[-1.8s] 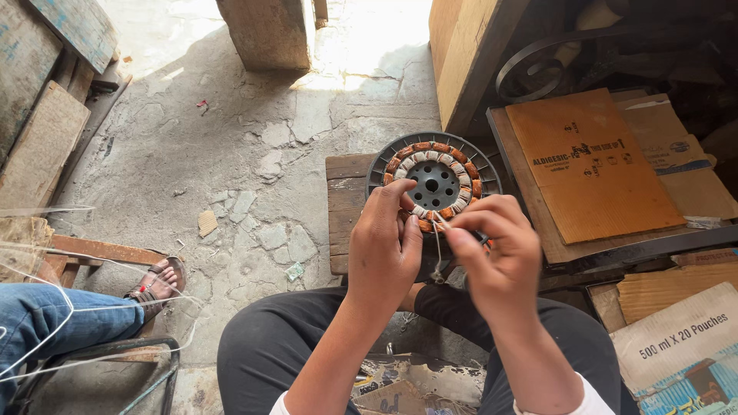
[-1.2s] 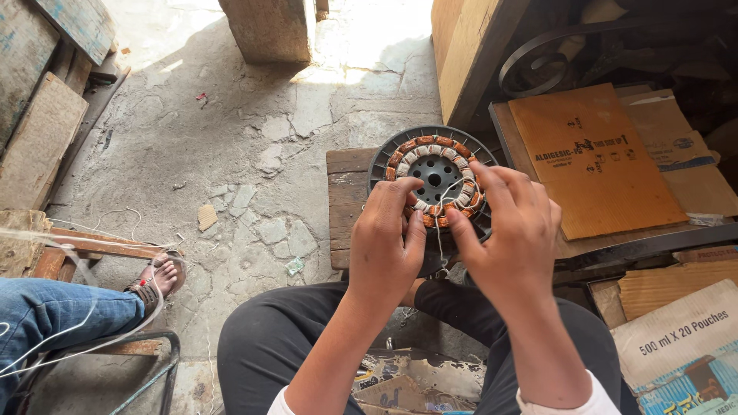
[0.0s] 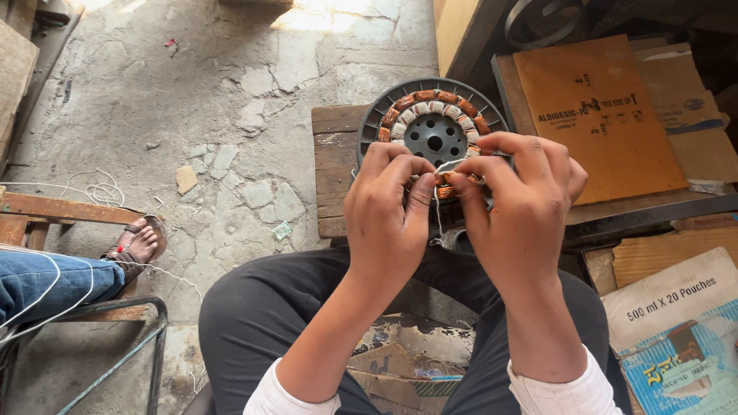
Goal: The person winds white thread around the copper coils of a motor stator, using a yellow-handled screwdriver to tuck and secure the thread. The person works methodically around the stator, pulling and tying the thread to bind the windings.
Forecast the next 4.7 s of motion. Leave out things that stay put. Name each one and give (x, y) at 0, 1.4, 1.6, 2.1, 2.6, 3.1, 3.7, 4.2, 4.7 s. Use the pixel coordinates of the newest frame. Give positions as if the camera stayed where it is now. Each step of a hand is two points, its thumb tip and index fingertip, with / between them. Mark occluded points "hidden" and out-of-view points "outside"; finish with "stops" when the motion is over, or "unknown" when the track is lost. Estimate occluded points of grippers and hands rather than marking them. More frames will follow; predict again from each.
white binding thread: (439, 184) (489, 208) (481, 226) (449, 199) (445, 208) (513, 234) (502, 283) (431, 213) (442, 211)
left hand: (433, 171)/(428, 176) (432, 172)/(424, 179) (431, 173)/(422, 181) (430, 170)/(422, 178) (435, 177)/(428, 181) (433, 172)/(427, 179) (429, 179)/(426, 179) (424, 186)/(421, 179) (427, 177)/(417, 172)
right hand: (456, 176)/(463, 173) (576, 233)/(571, 247) (528, 300)/(553, 300) (548, 257)/(561, 244) (448, 172)/(460, 183) (596, 261)/(574, 274) (623, 286)/(605, 274) (469, 171)/(471, 157) (442, 173)/(449, 182)

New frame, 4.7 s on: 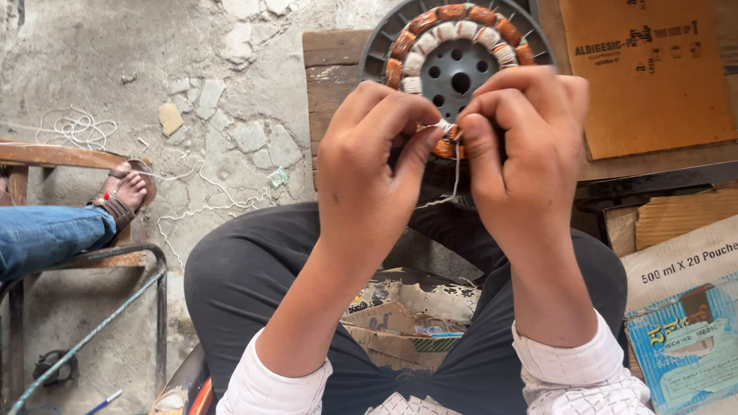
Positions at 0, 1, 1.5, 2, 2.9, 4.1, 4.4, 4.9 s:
motor stator with copper coils: (460, 81) (461, 79) (469, 78) (463, 73) (450, 66) (450, 66) (450, 66) (466, 80)
white binding thread: (457, 167) (453, 178) (488, 162) (570, 225) (500, 256) (434, 211) stops
left hand: (442, 126)/(430, 120) (454, 133)/(447, 139) (458, 127)/(447, 131) (466, 127)/(460, 121) outside (434, 248)/(419, 211) (407, 219)/(396, 200) (436, 142)/(412, 55)
right hand: (460, 119)/(468, 132) (453, 149)/(464, 134) (525, 192)/(536, 198) unknown

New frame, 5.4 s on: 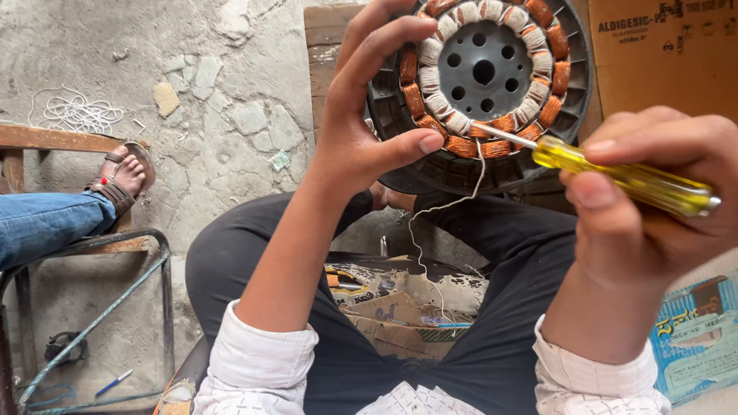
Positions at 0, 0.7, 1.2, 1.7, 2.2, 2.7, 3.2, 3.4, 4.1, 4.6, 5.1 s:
motor stator with copper coils: (483, 73) (490, 74) (504, 71) (516, 76) (534, 80) (515, 60) (491, 30) (498, 31) (504, 49) (493, 49) (476, 60)
white binding thread: (444, 206) (444, 206) (444, 206) (444, 206) (444, 206) (588, 143) (585, 222) (490, 177) stops
yellow-handled screwdriver: (594, 168) (571, 204) (560, 217) (514, 204) (530, 184) (606, 220) (719, 274) (645, 284) (570, 187) (717, 75) (577, 58)
left hand: (444, 146)/(425, 50) (446, 147)/(422, 50) (453, 149)/(409, 44) (466, 153)/(427, 50) (480, 160)/(442, 53) (457, 135)/(417, 38) (445, 103)/(413, 10) (452, 102)/(418, 9) (462, 125)/(443, 27) (453, 128)/(429, 22) (457, 153)/outside
right hand: (592, 176)/(616, 170) (535, 237)/(565, 211) (514, 229)/(545, 219) (488, 202)/(513, 221) (505, 195)/(528, 206) (567, 229)/(600, 234) (578, 324)/(604, 312) (600, 280)/(625, 267) (547, 169)/(579, 172) (596, 94)/(669, 74) (473, 157)/(582, 60)

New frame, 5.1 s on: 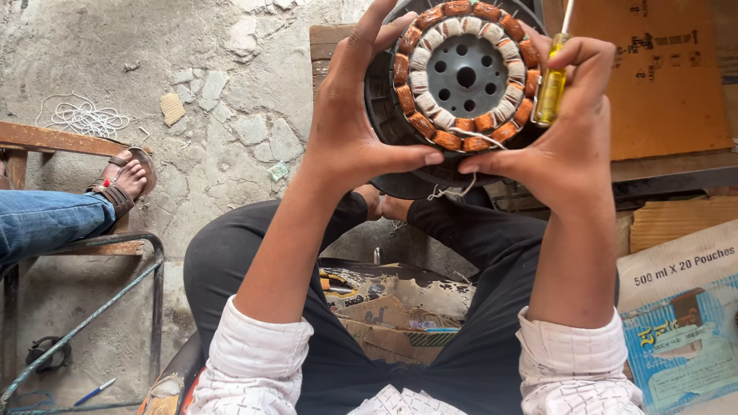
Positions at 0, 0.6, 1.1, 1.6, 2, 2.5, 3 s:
yellow-handled screwdriver: (553, 75) (561, 77) (580, 86) (575, 85) (592, 86) (583, 79) (606, 81)
left hand: (446, 158)/(383, 12) (450, 175)/(379, 9) (439, 169)/(388, 58) (436, 184)/(376, 18) (447, 183)/(391, 20) (462, 173)/(402, 17) (440, 167)/(393, 29)
right hand: (462, 163)/(558, 77) (507, 179)/(559, 71) (521, 126)/(576, 75) (506, 161)/(575, 90) (507, 166)/(566, 88) (487, 168)/(578, 83) (505, 156)/(600, 80)

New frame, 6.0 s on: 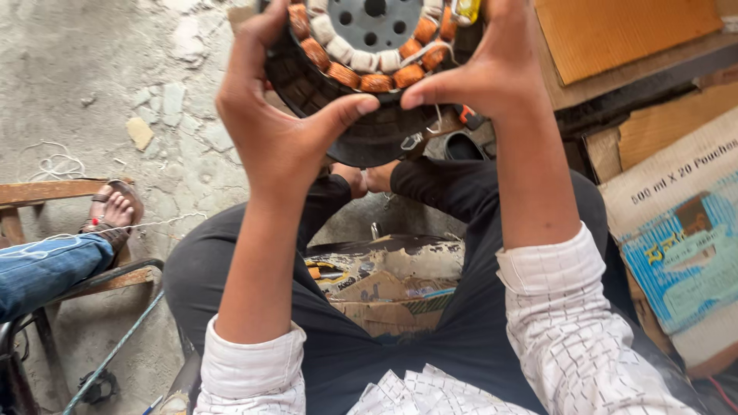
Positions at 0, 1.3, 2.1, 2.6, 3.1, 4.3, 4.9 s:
motor stator with copper coils: (374, 17) (375, 12) (387, 6) (385, 2) (386, 1) (379, 17) outside
yellow-handled screwdriver: hidden outside outside outside outside outside (530, 78)
black plastic spool: (371, 58) (375, 39) (381, 41) (378, 42) (376, 37) (377, 52) (367, 37)
left hand: (378, 99)/(294, 16) (375, 104)/outside (385, 82)/outside (371, 68)/outside (370, 71)/outside (370, 101)/(303, 5) (341, 109)/(297, 66)

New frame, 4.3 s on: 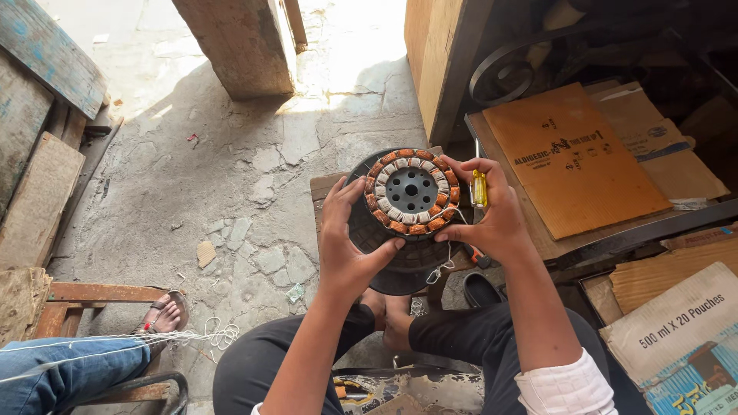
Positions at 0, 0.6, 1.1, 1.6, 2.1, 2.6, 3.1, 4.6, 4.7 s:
yellow-handled screwdriver: (479, 184) (522, 234) (501, 179) (497, 193) (491, 190) (488, 190) (490, 192) (477, 205) (477, 206)
black plastic spool: (409, 211) (403, 202) (409, 195) (412, 212) (406, 208) stops
left hand: (402, 242)/(364, 182) (382, 246)/(354, 216) (416, 295)/(411, 275) (413, 285)/(406, 279) stops
right hand: (437, 240)/(467, 172) (546, 191)/(517, 196) (497, 170)/(489, 181) (488, 184)/(480, 193) (483, 183)/(474, 191) (482, 185)/(475, 190) (487, 185)/(484, 187) (474, 197)/(482, 196) (474, 197)/(482, 196)

